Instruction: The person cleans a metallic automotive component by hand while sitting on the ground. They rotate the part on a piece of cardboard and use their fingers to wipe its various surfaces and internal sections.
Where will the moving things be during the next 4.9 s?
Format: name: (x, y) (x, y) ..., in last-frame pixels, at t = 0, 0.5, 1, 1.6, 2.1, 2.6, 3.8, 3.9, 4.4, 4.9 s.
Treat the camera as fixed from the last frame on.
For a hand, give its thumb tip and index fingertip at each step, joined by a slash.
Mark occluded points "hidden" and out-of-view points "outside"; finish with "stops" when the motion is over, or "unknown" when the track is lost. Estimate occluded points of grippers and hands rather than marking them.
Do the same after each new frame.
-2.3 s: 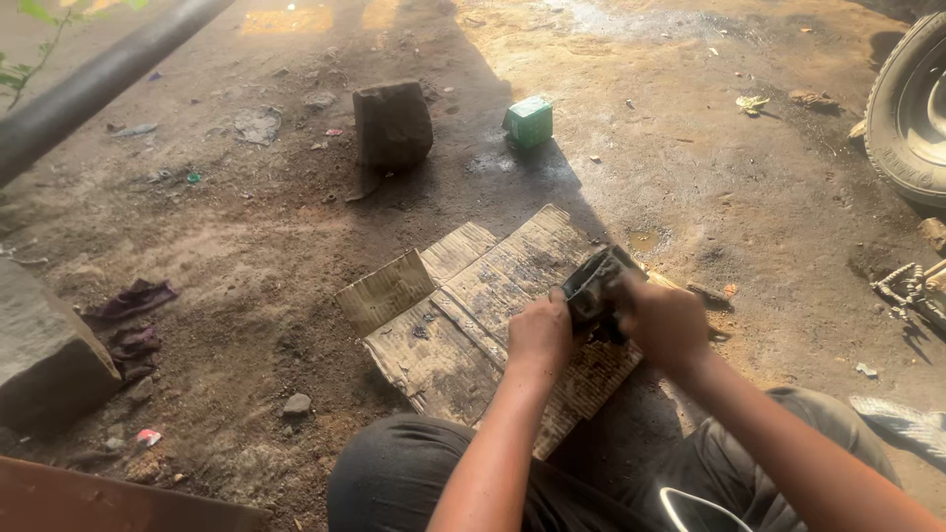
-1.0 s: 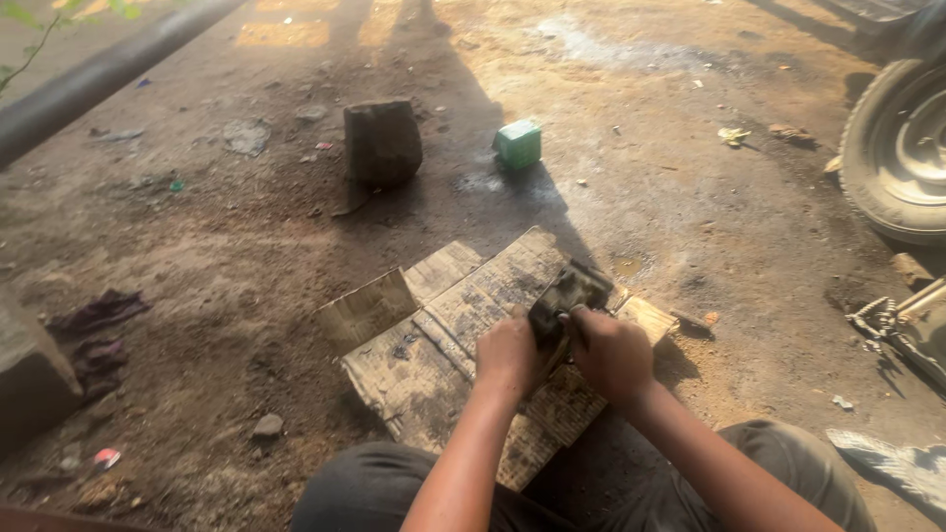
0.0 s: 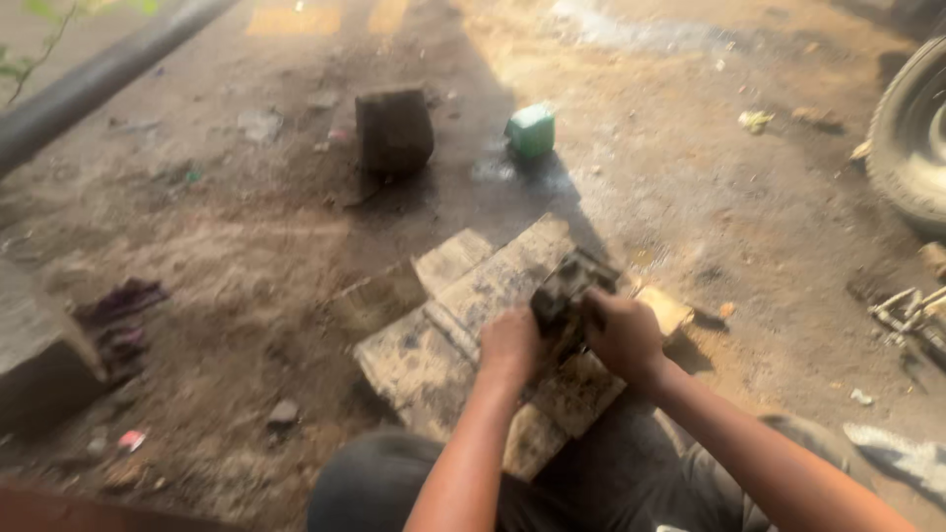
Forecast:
flat metal scraper blade: hidden (600, 286) (614, 274) (630, 258) (607, 269) hidden (625, 270) (642, 249) hidden hidden
right hand: (601, 295)/(590, 293) (612, 271)/(604, 273) (620, 290)/(605, 281) (619, 263)/(607, 266) (615, 270)/(606, 274) (618, 273)/(603, 276) (619, 266)/(616, 283) (628, 257)/(618, 272) (612, 278)/(606, 282) (617, 275)/(604, 256)

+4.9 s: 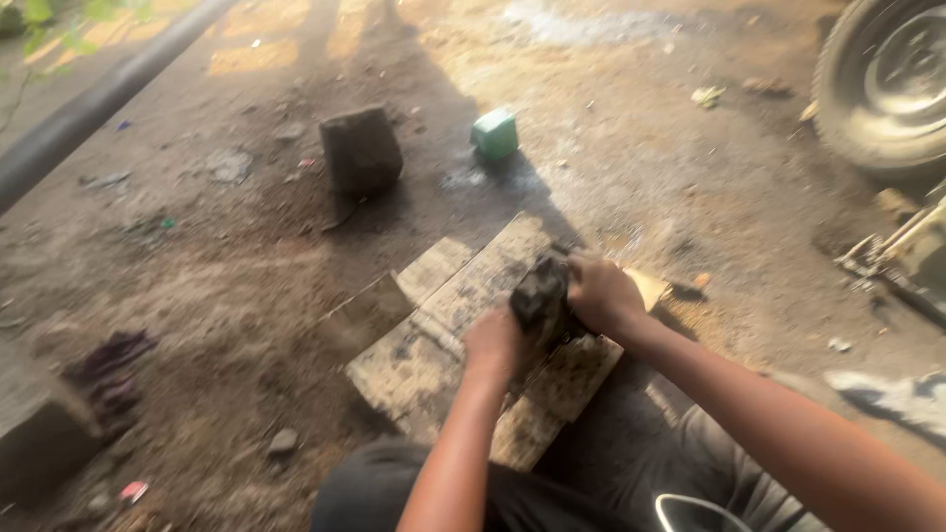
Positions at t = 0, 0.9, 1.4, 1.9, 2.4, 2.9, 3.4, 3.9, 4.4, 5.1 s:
greasy metal engine casing: (545, 299) (557, 310) (539, 290) (509, 273) (535, 292) (546, 287) (560, 282) (499, 277) (490, 280) (482, 280)
flat metal scraper blade: hidden hidden (649, 320) (636, 345) (616, 349) (614, 361) (609, 354) (581, 349) (575, 315) (556, 306)
left hand: (544, 325)/(505, 315) (526, 331)/(502, 318) (552, 302)/(512, 310) (435, 255)/(464, 286) (436, 255)/(482, 274) (452, 248)/(493, 282) (580, 288)/(530, 285) (493, 260)/(468, 283) (482, 258)/(456, 284) (479, 260)/(457, 276)
right hand: (585, 265)/(572, 249) (589, 339)/(575, 335) (648, 303)/(640, 322) (625, 322)/(619, 332) (613, 339)/(606, 338) (607, 334)/(600, 319) (601, 342)/(587, 316) (583, 348)/(582, 355) (556, 322)/(543, 317) (531, 321)/(529, 323)

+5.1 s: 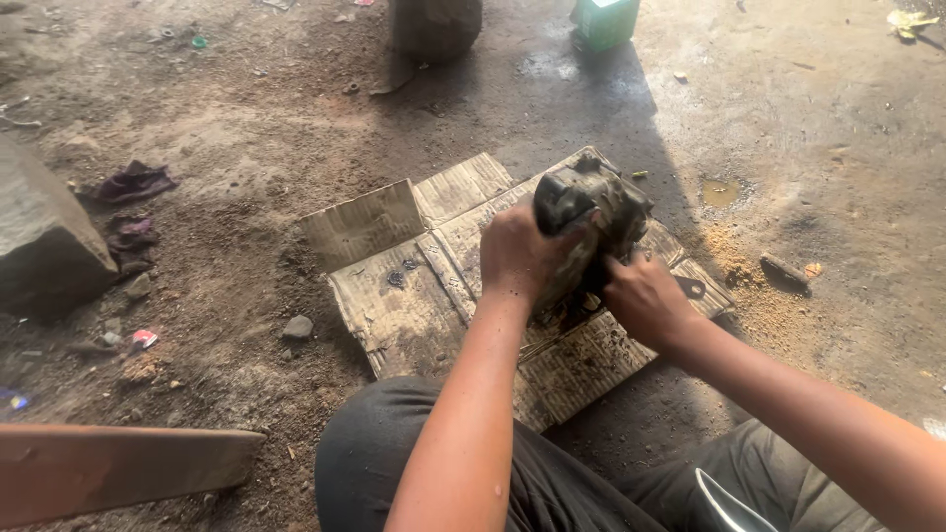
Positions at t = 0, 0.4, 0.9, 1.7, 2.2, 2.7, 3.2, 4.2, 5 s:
flat metal scraper blade: (653, 276) (637, 264) (656, 265) hidden hidden hidden hidden hidden hidden
right hand: (619, 287)/(615, 287) (620, 284)/(613, 280) (620, 281)/(624, 284) (639, 287)/(627, 284) (626, 275)/(629, 272) (631, 276)/(617, 273) (621, 285)/(614, 284) (611, 292)/(621, 296) (599, 292)/(600, 294)

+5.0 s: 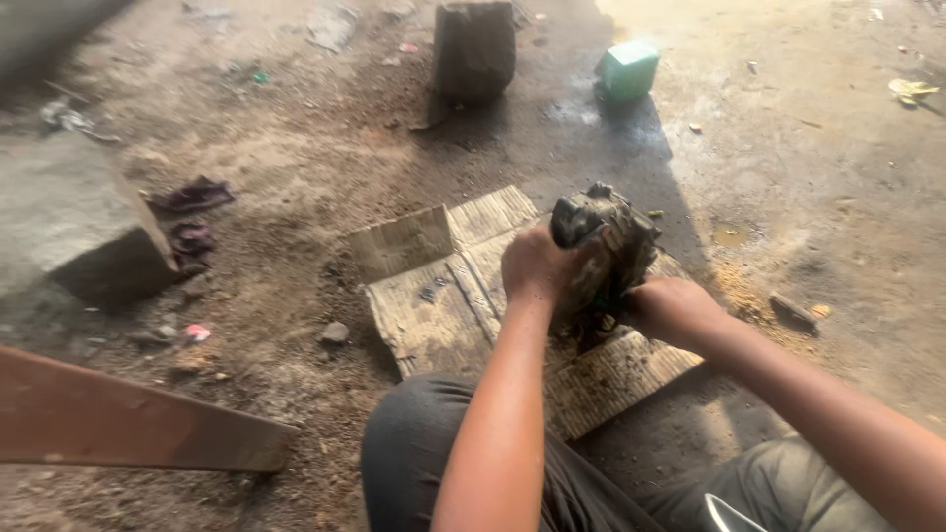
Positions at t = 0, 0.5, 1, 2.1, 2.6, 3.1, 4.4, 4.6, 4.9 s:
flat metal scraper blade: hidden (632, 313) (623, 314) (654, 324) hidden hidden (670, 263) (660, 293) (666, 280)
right hand: (616, 308)/(616, 310) (638, 321)/(637, 316) (614, 317)/(620, 309) (651, 337)/(652, 332) (649, 294)/(651, 296) (650, 287)/(666, 294) (665, 273)/(660, 264) (643, 293)/(651, 282) (656, 281)/(675, 283)

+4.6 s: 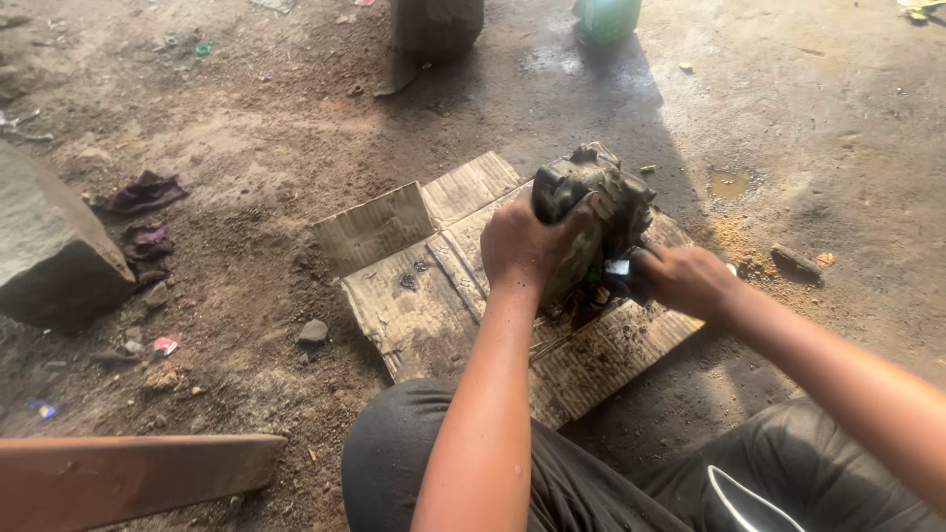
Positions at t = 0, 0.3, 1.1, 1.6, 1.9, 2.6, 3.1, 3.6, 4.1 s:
greasy metal engine casing: (591, 228) (595, 227) (595, 226) (593, 230) (591, 229) (634, 225) (584, 177) (523, 205) (555, 135)
flat metal scraper blade: (650, 267) (657, 255) (681, 261) (697, 264) (678, 283) (752, 278) (764, 279) (748, 279) (761, 276)
left hand: (597, 202)/(554, 227) (599, 201)/(554, 227) (601, 202)/(558, 226) (602, 203)/(557, 225) (600, 206)/(553, 235) (658, 211)/(607, 214) (648, 210)/(594, 192) (542, 186)/(510, 205) (580, 166)/(521, 175)
right hand: (633, 268)/(641, 255) (647, 256)/(666, 257) (635, 241)/(659, 249) (642, 267)/(660, 268) (658, 287)/(686, 276) (743, 277)/(762, 274) (752, 275)/(773, 277) (740, 279)/(758, 280) (751, 274)/(767, 277)

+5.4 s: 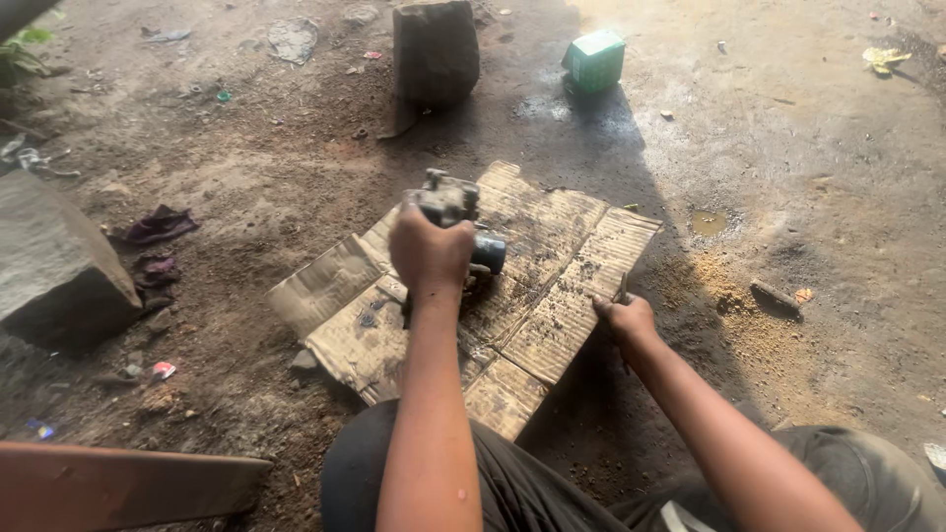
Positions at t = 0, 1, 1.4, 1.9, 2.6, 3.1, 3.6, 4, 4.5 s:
greasy metal engine casing: (452, 236) (505, 310) (488, 301) (483, 294) (483, 295) (480, 291) (486, 293) (480, 297) (479, 296)
flat metal scraper blade: (621, 306) (667, 349) (577, 356) (546, 355) (549, 363) (549, 349) (563, 349) (563, 359) (573, 352)
stained flattened cardboard: (476, 296) (579, 311) stops
left hand: (449, 234)/(443, 218) (483, 246)/(458, 242) (443, 234)/(434, 240) (439, 229)/(413, 239) (435, 234)/(426, 241) stops
right hand: (596, 300)/(596, 305) (665, 347)/(658, 344) (564, 366)/(578, 365) (549, 357)/(554, 366) (551, 354)/(553, 360) (550, 354)/(553, 365) (553, 352)/(556, 359) (563, 353)/(564, 358) (564, 347)/(570, 356)

